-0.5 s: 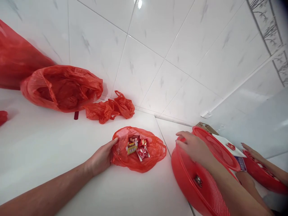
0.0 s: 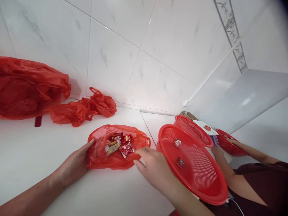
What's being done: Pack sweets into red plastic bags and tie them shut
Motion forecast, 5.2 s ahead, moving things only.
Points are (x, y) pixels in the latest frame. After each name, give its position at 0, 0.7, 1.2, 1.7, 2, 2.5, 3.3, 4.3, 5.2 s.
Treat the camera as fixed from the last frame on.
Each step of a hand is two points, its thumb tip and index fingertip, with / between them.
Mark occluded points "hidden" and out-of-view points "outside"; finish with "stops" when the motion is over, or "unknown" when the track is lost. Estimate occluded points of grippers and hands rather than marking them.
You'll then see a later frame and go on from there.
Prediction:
red plastic bag: (118, 147) (125, 147) (125, 145) (128, 134) (127, 120) (128, 138) (129, 156) (124, 158) (132, 156)
red and white patterned sweet: (126, 149) (166, 148) (170, 148) stops
left hand: (100, 142)/(107, 140) (101, 142)/(109, 140) (97, 137)/(105, 134) (98, 114)/(101, 109) (96, 97)/(97, 88) (90, 84)/(91, 89) (126, 133)/(130, 111) (115, 133)/(115, 134) (122, 181)/(132, 172)
right hand: (140, 157)/(136, 152) (162, 146)/(166, 134) (155, 156)/(158, 143) (149, 129)/(148, 129) (156, 116)/(156, 118) (163, 113)/(159, 113) (121, 128)/(123, 125) (128, 127)/(120, 122) (129, 126)/(126, 126)

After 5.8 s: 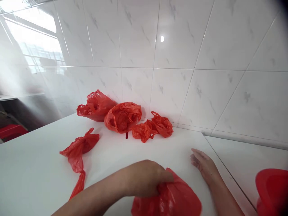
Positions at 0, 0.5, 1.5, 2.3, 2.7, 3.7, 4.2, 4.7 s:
red plastic bag: (173, 197) (92, 139) hidden (87, 134) stops
red plastic bag: (143, 131) (143, 131) (143, 131) (153, 139) (164, 143) (175, 145) (174, 148) (171, 145)
left hand: (157, 189)/(165, 194) (85, 137)/(93, 132) unknown
right hand: (193, 152)/(192, 150) (190, 153)/(190, 151) (189, 155)/(188, 152) (170, 157)/(167, 153) (180, 151)/(178, 152) (184, 152)/(183, 148) (191, 152)/(190, 152) (188, 153)/(187, 153)

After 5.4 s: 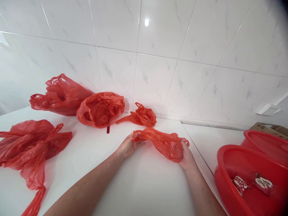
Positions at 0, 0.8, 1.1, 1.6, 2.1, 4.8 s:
red plastic bag: (162, 143) (165, 150) (166, 155) (160, 161) (164, 165) (165, 169)
red and white patterned sweet: (240, 184) (240, 184) (240, 184) (240, 184) (240, 184) (169, 170)
dark red sweet with white logo: (263, 183) (263, 183) (263, 183) (263, 183) (263, 183) (166, 163)
left hand: (139, 132)/(142, 133) (141, 136)/(144, 136) (148, 136)/(150, 135) (146, 155)/(157, 151) (152, 162)/(156, 159) (147, 168)/(151, 150)
right hand: (181, 138)/(175, 138) (167, 152)/(162, 153) (158, 163)/(154, 152) (169, 165)/(166, 166) (174, 154)/(175, 156) (175, 170)/(164, 160)

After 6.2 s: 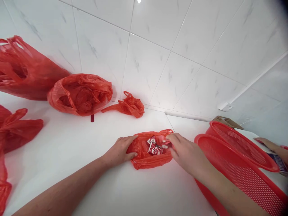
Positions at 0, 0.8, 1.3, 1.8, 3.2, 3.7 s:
red plastic bag: (151, 150) (141, 142) (135, 142) (134, 141) (130, 141) (123, 140)
red plastic bag: (131, 107) (131, 107) (131, 107) (131, 107) hidden (168, 121)
dark wrapped sweet: (165, 145) (139, 142) stops
left hand: (134, 154)/(137, 136) (118, 134)/(122, 119) (138, 154)/(141, 149) (134, 152)/(136, 149) (133, 143)/(138, 137) (154, 129)/(153, 117)
right hand: (177, 147)/(168, 143) (160, 137)/(160, 133) (157, 137)/(152, 137) (143, 119)/(145, 117) unknown

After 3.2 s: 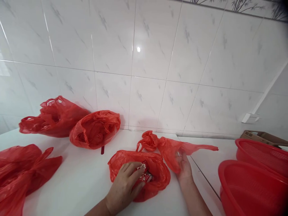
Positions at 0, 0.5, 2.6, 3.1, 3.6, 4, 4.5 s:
red plastic bag: hidden (178, 147) (178, 151) (177, 150) (176, 145) (178, 151) (182, 156)
left hand: (141, 179)/(146, 171) (162, 160)/(160, 145) (165, 146)/(171, 129) (160, 133)/(160, 136) (162, 137)/(158, 134) (166, 150)/(171, 148) (163, 159)/(171, 161)

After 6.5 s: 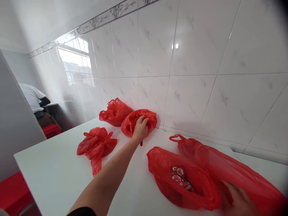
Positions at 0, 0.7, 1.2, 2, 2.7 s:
red plastic bag: (182, 180) (183, 179) (181, 178) (214, 198) outside
left hand: (145, 126)/(148, 119) (177, 165)/(178, 152) (157, 154)/(155, 144) (165, 134)/(168, 121) (176, 156)/(188, 146)

